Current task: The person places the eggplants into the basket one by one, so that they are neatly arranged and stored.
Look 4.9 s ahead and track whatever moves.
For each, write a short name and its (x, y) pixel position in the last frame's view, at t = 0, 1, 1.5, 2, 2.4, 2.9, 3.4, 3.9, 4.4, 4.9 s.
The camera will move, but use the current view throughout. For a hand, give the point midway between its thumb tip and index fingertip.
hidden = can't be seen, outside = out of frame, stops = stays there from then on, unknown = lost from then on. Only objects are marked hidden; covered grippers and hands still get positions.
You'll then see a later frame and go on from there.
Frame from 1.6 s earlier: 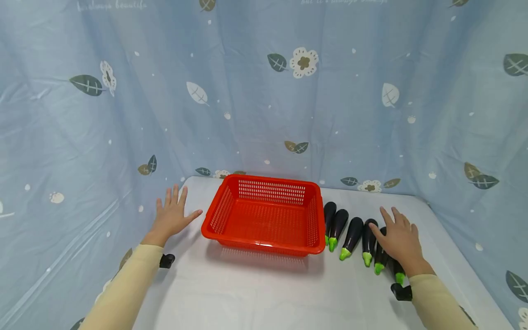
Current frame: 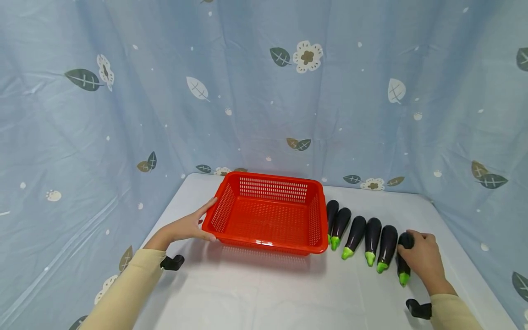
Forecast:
purple eggplant with green stem: (404, 258) (402, 253) (397, 245) (384, 238) (371, 234) (355, 224) (344, 218) (335, 215) (325, 212) (315, 208)
right hand: (409, 242) (406, 238) (401, 230) (386, 223) (371, 218) (353, 208) (342, 202) (331, 198) (321, 195) (311, 192)

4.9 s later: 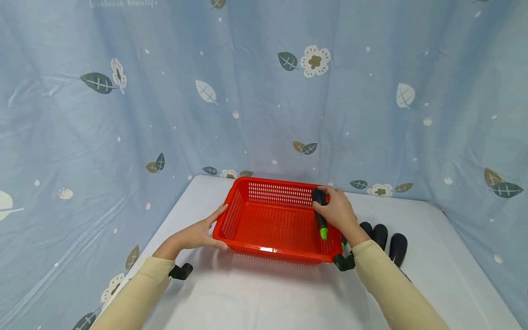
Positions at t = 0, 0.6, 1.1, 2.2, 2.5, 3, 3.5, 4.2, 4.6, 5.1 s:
purple eggplant with green stem: (320, 213) (311, 209) (299, 207) (280, 207) (275, 207) (267, 209) (263, 212) (257, 218) stops
right hand: (317, 196) (305, 192) (293, 192) (274, 193) (270, 193) (262, 196) (258, 200) (255, 206) (255, 206) (261, 202)

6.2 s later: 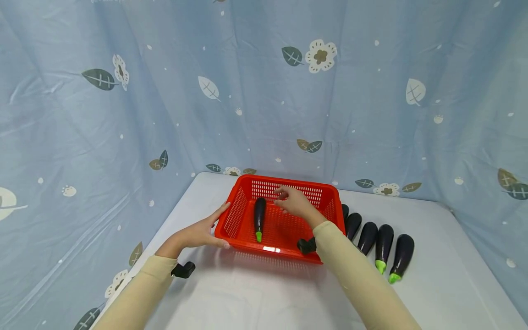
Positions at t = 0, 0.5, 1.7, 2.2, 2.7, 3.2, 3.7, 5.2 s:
right hand: (272, 199) (280, 198) (293, 195) (303, 194) (310, 194) (318, 194) (325, 196) (349, 205)

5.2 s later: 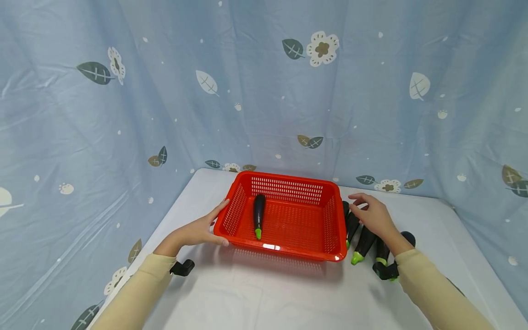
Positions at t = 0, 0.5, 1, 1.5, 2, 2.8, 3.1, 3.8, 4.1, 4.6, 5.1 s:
right hand: (350, 202) (360, 212) (370, 219) (383, 223) (396, 229) (410, 238) (406, 239) (405, 239) (406, 239) (407, 234) (403, 229)

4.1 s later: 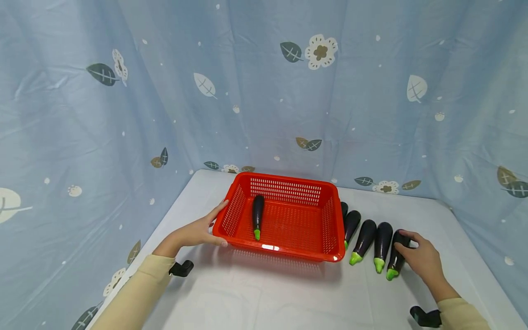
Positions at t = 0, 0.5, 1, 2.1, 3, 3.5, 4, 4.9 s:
purple eggplant with green stem: (398, 254) (399, 251) (395, 244) (373, 231) (363, 221) (356, 215) (349, 210) (326, 202)
right hand: (403, 240) (404, 236) (400, 231) (375, 217) (362, 206) (357, 199) (348, 194) (323, 187)

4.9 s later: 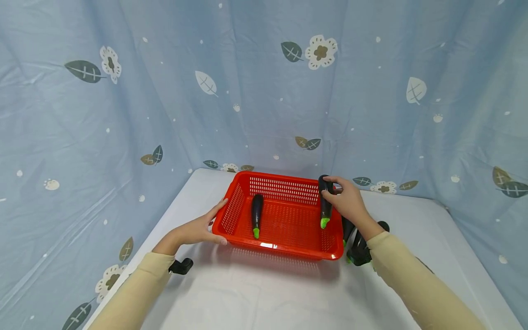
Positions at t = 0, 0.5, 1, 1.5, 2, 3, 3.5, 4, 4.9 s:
purple eggplant with green stem: (325, 201) (310, 199) (299, 198) (288, 202) (279, 205) (266, 217) stops
right hand: (322, 186) (306, 185) (293, 184) (281, 188) (272, 192) (263, 207) (267, 205) (271, 200) (286, 190)

